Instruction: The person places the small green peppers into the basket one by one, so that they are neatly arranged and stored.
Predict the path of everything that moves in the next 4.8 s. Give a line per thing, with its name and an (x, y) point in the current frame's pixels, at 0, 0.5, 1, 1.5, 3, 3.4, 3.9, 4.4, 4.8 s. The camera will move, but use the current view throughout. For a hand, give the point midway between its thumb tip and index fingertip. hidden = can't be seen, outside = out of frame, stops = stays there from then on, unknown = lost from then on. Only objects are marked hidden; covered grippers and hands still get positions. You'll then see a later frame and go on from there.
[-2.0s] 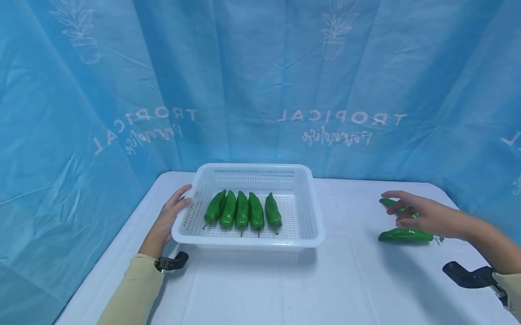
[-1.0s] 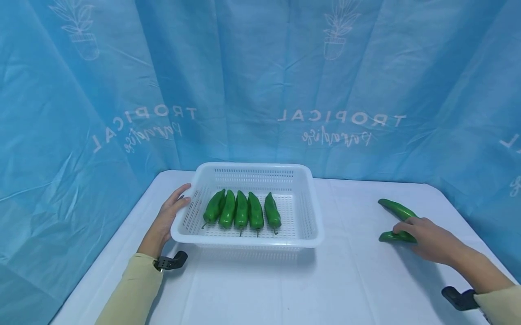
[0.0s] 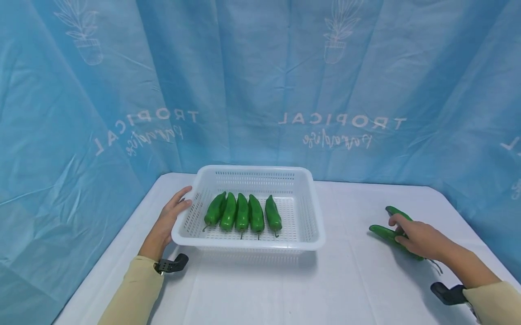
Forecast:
small green pepper: (396, 240) (396, 246) (393, 244) (384, 238) (350, 215) (325, 213) (308, 215) (298, 203) (292, 201)
right hand: (396, 234) (389, 238) (386, 241) (377, 239) (344, 220) (322, 219) (304, 222) (294, 208) (288, 203)

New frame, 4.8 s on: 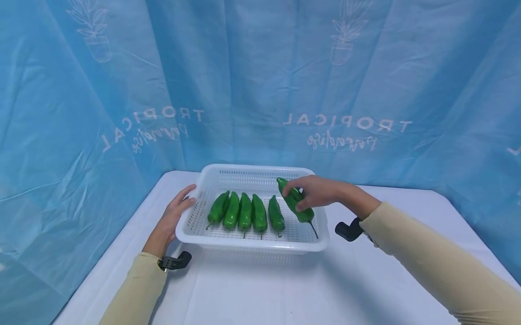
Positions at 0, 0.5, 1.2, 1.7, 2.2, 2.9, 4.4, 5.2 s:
small green pepper: (296, 201) (290, 200) (288, 206) (286, 214) (281, 215) stops
right hand: (292, 204) (285, 201) (283, 201) (283, 210) (278, 211) (276, 212) (403, 228) (402, 230)

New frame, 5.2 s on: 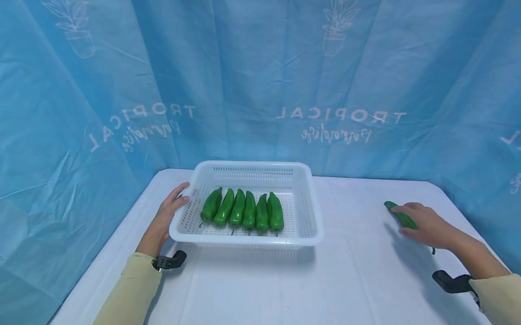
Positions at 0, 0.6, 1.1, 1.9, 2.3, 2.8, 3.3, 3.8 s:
small green pepper: (405, 218) (407, 218) (416, 224) (400, 217) (374, 216) (346, 221) (333, 217) (304, 202)
right hand: (397, 222) (405, 218) (410, 222) (394, 215) (368, 217) (342, 222) (327, 220) (299, 204)

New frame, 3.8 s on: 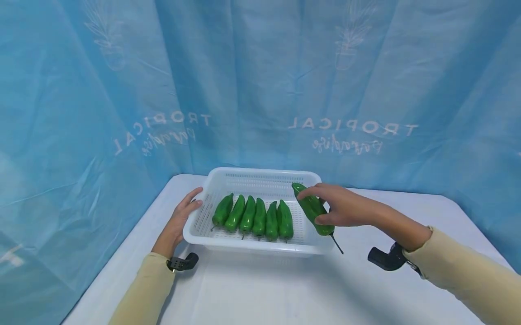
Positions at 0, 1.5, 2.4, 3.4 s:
small green pepper: (313, 209) (301, 214) (301, 216) (298, 219)
right hand: (308, 211) (295, 213) stops

